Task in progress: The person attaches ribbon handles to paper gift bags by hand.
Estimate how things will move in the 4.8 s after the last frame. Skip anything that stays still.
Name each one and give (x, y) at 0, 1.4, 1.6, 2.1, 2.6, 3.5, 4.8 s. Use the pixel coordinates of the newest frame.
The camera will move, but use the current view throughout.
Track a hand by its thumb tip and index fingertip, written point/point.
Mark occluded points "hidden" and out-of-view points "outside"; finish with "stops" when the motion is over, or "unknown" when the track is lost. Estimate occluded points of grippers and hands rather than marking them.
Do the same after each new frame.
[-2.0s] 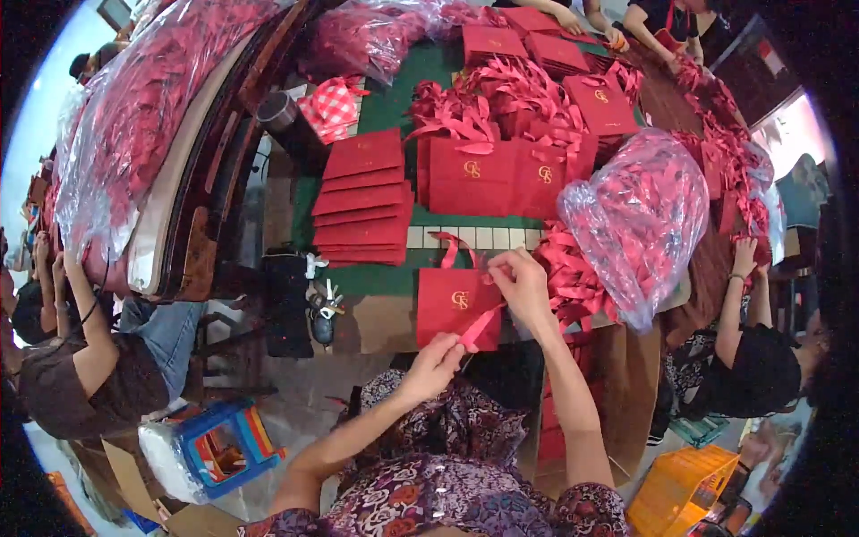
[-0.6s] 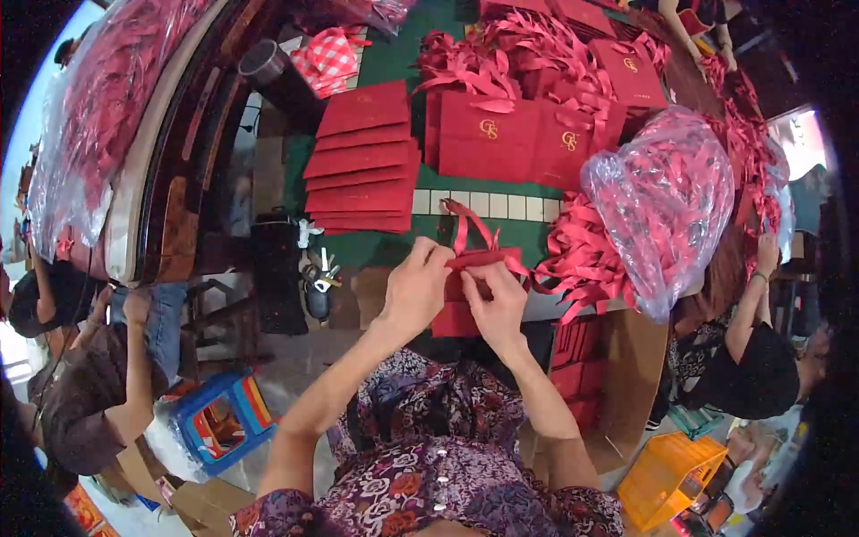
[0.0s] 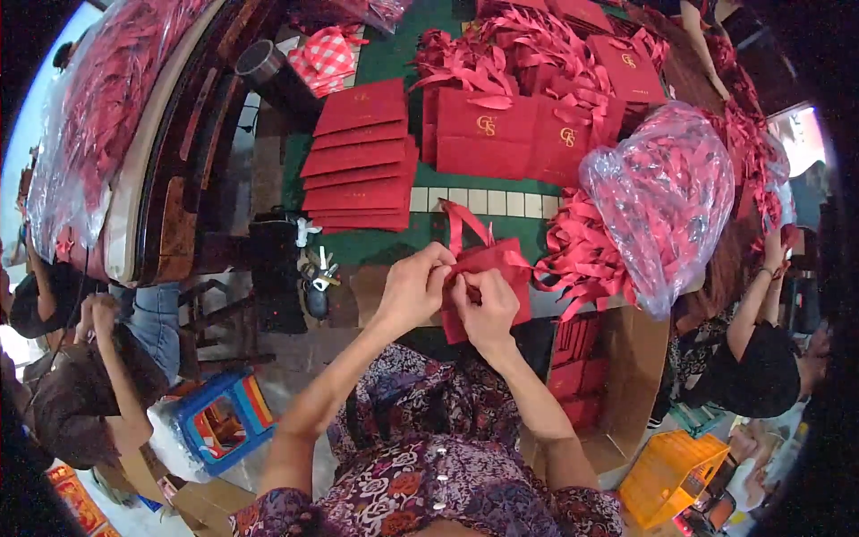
red paper gift bag with gold logo: (486, 291) (478, 308) (477, 309) (469, 313) (470, 308) (471, 309) (471, 282)
red satin ribbon handle: (494, 266) (497, 296) (500, 296) (491, 275) (488, 272) (473, 250) (496, 213)
left hand: (444, 268)/(447, 261) (466, 283)/(463, 274) (468, 288)/(468, 279) (463, 273)/(458, 264) (472, 248)/(458, 223) (453, 244)/(444, 222) (454, 286)/(442, 225)
right hand: (459, 280)/(471, 282) (473, 267)/(475, 266) (477, 271)/(475, 270) (484, 214)/(489, 218) (487, 253)/(498, 253) (474, 232)/(475, 229) (526, 188)/(527, 177)

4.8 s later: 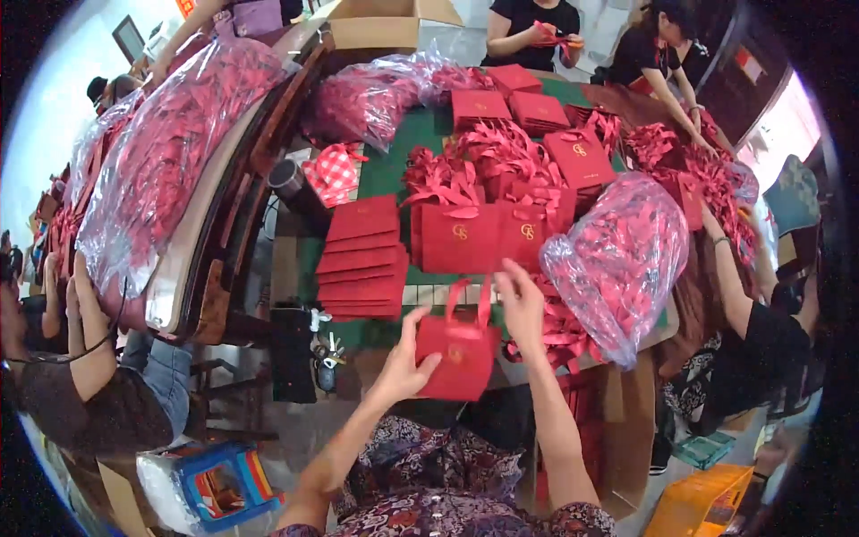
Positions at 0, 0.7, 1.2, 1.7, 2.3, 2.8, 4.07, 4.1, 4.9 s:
red paper gift bag with gold logo: (455, 357) (447, 241) stops
red paper gift bag with gold logo: hidden hidden (369, 294) (441, 362) (445, 369) (449, 372) (461, 381) (462, 381) (434, 366)
red satin ribbon handle: (470, 298) (454, 207) stops
red satin ribbon handle: hidden (524, 342) (523, 333) (515, 359) (500, 355) (478, 354) (478, 355) (479, 355) (491, 373)
left hand: (439, 360)/(427, 310) (422, 254)/(418, 215) (367, 290)/(376, 272) (449, 410)/(460, 397) (446, 355)/(445, 328) (447, 353)/(450, 336) (467, 355)/(459, 345) (469, 356)/(461, 347) (460, 366)/(472, 355)
right hand: (495, 276)/(496, 267) (517, 352)/(518, 344) (505, 343)/(507, 340) (480, 363)/(484, 358) (459, 358)/(462, 353) (465, 349)/(472, 348) (482, 332)/(482, 329) (480, 334)/(480, 330) (472, 357)/(466, 355)

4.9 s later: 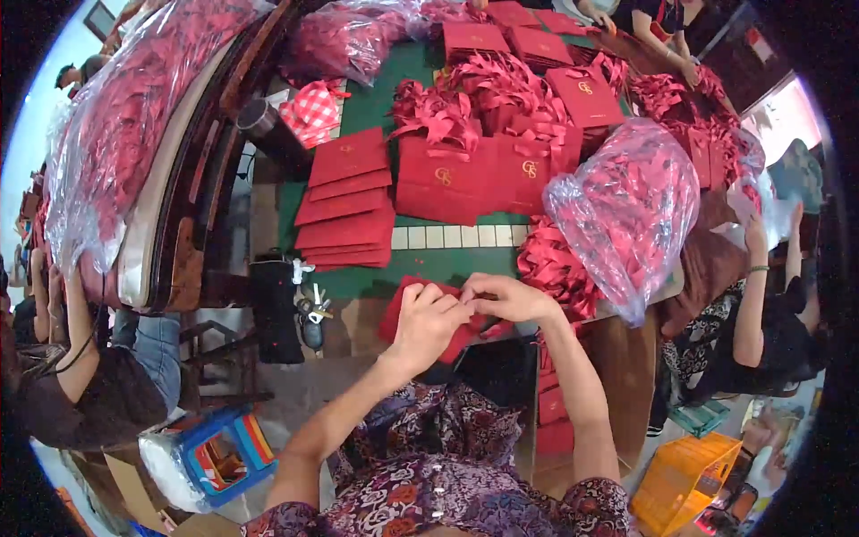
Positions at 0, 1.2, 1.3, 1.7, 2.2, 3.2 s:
red paper gift bag with gold logo: (429, 320) (442, 300) (442, 300) (446, 298) (444, 300) (460, 313)
red satin ribbon handle: (493, 328) (474, 310) (473, 309) (465, 287) (472, 273) (480, 281)
left hand: (459, 320)/(472, 307) (466, 335)/(463, 319) (450, 333)/(451, 327) (427, 311)/(434, 298) (416, 304)/(405, 278) (431, 305)/(431, 286)
right hand: (471, 309)/(465, 307) (491, 265)/(487, 258) (498, 267)/(494, 260) (452, 315)/(451, 285) (447, 299)/(448, 291) (450, 298)/(455, 293)

